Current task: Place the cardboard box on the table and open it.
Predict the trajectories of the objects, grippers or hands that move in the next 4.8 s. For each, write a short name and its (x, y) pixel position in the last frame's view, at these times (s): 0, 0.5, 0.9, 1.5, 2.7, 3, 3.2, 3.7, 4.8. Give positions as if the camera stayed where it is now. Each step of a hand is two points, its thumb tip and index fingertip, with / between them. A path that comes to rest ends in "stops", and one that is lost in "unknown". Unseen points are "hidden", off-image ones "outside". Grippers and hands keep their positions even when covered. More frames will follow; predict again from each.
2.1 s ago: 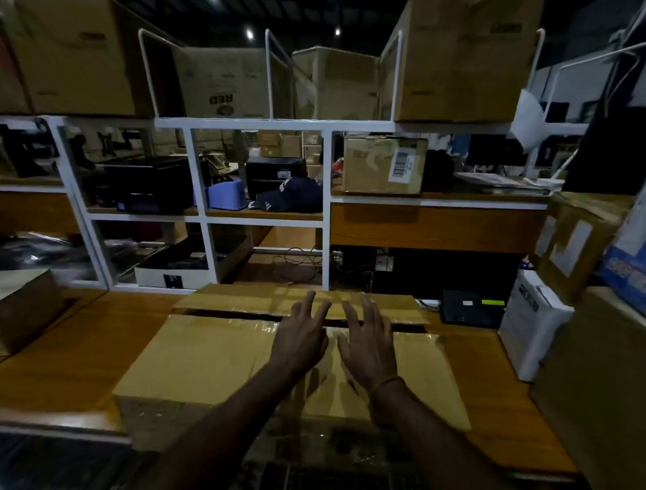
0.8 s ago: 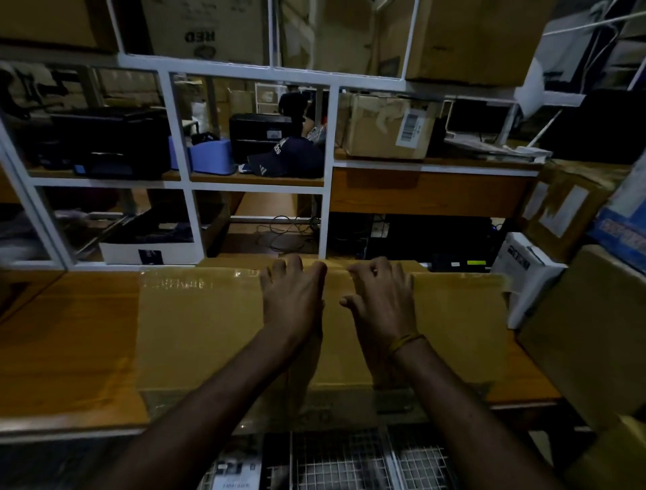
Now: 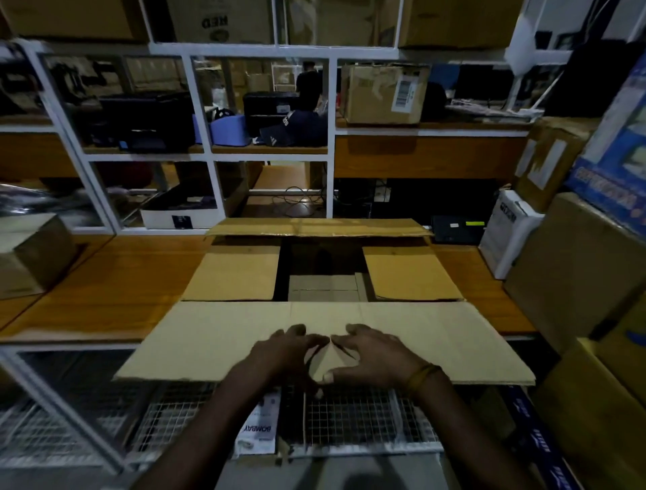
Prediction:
large brown cardboard box: (325, 293) (322, 290) (318, 284) (310, 272) (326, 259) (328, 262) (330, 264) (325, 283) (323, 291)
left hand: (315, 395)/(326, 332) (306, 351)/(311, 300) (300, 308)/(305, 302) (312, 297)/(313, 282) (304, 223)/(308, 197) (299, 232)/(301, 206) (299, 232)/(300, 207) (297, 251)/(296, 219) (316, 234)/(317, 227)
right hand: (329, 374)/(335, 328) (343, 347)/(336, 300) (338, 317)/(334, 304) (311, 291)/(317, 278) (355, 225)/(356, 202) (356, 234)/(363, 214) (355, 236)/(363, 211) (358, 256)/(365, 221) (341, 240)/(340, 232)

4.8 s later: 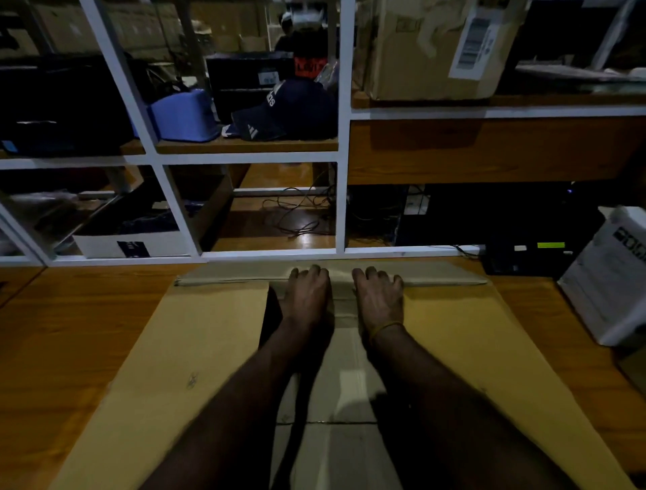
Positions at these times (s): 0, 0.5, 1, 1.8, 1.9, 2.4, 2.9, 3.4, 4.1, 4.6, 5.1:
large brown cardboard box: (335, 389) (333, 388) (318, 419) (351, 444) (359, 441) (386, 437) (376, 437) (367, 439) (369, 456) (311, 448) (297, 459)
left hand: (322, 289)/(323, 276) (320, 290)/(323, 277) (405, 363)/(403, 332) (587, 430)/outside (598, 448)/outside (610, 465)/(643, 452) (594, 457)/(605, 431) outside/(402, 443) outside outside outside
right hand: (361, 293)/(359, 279) (366, 300)/(362, 266) (396, 395)/(413, 352) outside outside outside outside (456, 448)/(451, 386) (182, 445)/(149, 401) (84, 475)/(45, 455) (88, 457)/(68, 427)

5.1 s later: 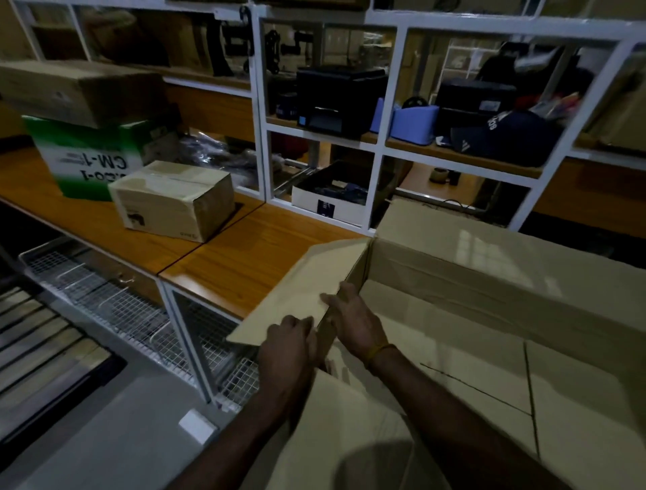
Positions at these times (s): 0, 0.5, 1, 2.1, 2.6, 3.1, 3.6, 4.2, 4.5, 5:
large brown cardboard box: (474, 374) (467, 388) (480, 455) (447, 488) (388, 425) (260, 414) (113, 398) (40, 388) (46, 364) (95, 316)
left hand: (312, 328)/(309, 314) (289, 312)/(329, 305) (284, 349)/(326, 347) (306, 407)/(341, 386) (305, 364)/(333, 346) (192, 407)/(210, 381) (57, 456)/(74, 427) outside/(10, 462) (12, 462)/(32, 432) (75, 409)/(89, 378)
right hand: (332, 313)/(324, 292) (286, 346)/(316, 330) (278, 424)/(301, 382) (302, 451)/(330, 423) (307, 432)/(329, 411) outside/(207, 461) outside outside outside/(69, 480) (119, 480)/(116, 413)

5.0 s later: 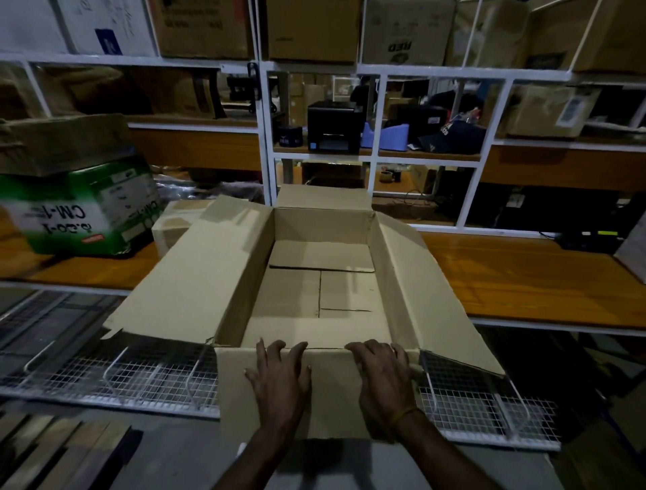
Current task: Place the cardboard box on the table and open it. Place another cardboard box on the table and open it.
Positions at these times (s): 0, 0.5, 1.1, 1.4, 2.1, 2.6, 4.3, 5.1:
large brown cardboard box: (318, 288) (315, 265) (313, 250) (314, 248) (479, 212) stops
left hand: (308, 367)/(303, 346) (297, 320)/(300, 304) (292, 295)/(296, 278) (314, 293)/(320, 280) (466, 331)/(471, 308) outside outside outside
right hand: (375, 388)/(348, 351) (351, 327)/(337, 307) (337, 297)/(328, 281) (337, 293)/(336, 280) (499, 325)/(501, 303) outside outside outside

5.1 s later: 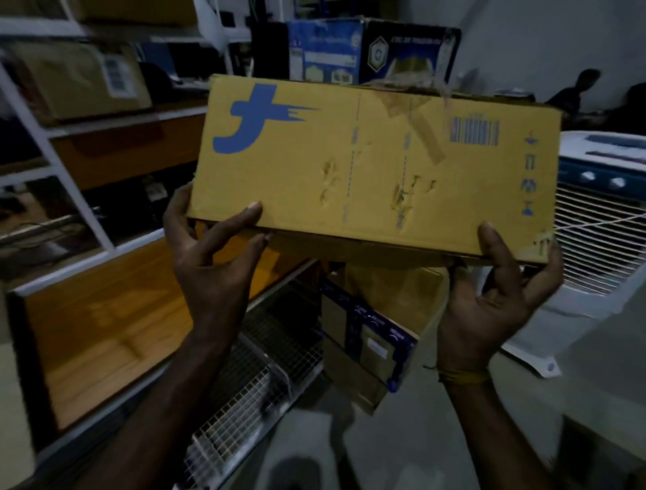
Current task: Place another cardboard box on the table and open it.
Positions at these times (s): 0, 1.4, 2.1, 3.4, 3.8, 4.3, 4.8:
yellow cardboard box with blue logo: (376, 172) (159, 187) (186, 178) (192, 226) (182, 222) (159, 218) (157, 213)
left hand: (261, 235)/(245, 210) (147, 252)/(110, 231) (182, 252)/(143, 241) (169, 259)/(146, 258) (177, 258)/(181, 243) (184, 248)/(192, 238) (197, 237)/(198, 226)
right hand: (441, 257)/(470, 228) (223, 208)/(240, 177) (233, 220)/(245, 193) (217, 238)/(218, 225) (207, 247)/(209, 232) (200, 257)/(200, 240) (218, 244)/(206, 232)

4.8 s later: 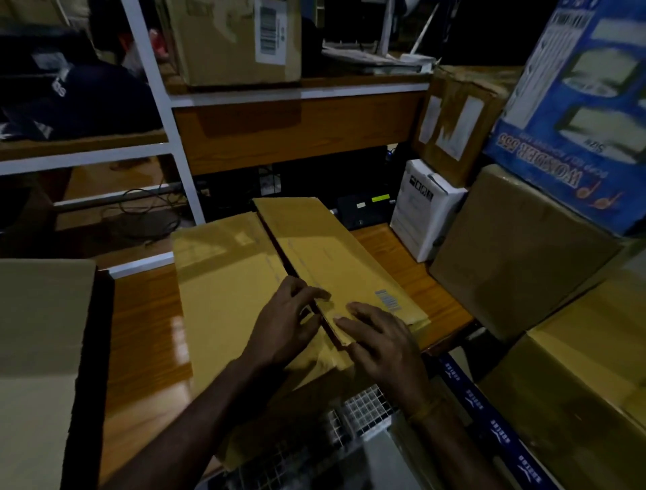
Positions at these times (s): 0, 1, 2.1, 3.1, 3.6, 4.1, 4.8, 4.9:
yellow cardboard box with blue logo: (293, 308) (321, 288) (332, 282) (300, 295) (291, 296) (278, 295) (313, 351) (336, 375)
left hand: (323, 309)/(328, 290) (384, 300)/(411, 287) (341, 358)/(335, 344) (206, 418)/(180, 409) (222, 399)/(192, 376) (258, 363)/(246, 305) (276, 336)/(266, 295) (288, 379)/(286, 336)
right hand: (353, 335)/(341, 309) (409, 308)/(426, 286) (319, 328)/(294, 305) (202, 403)/(159, 375) (201, 393)/(179, 369) (265, 319)/(262, 281) (319, 319)/(309, 286) (352, 337)/(334, 310)

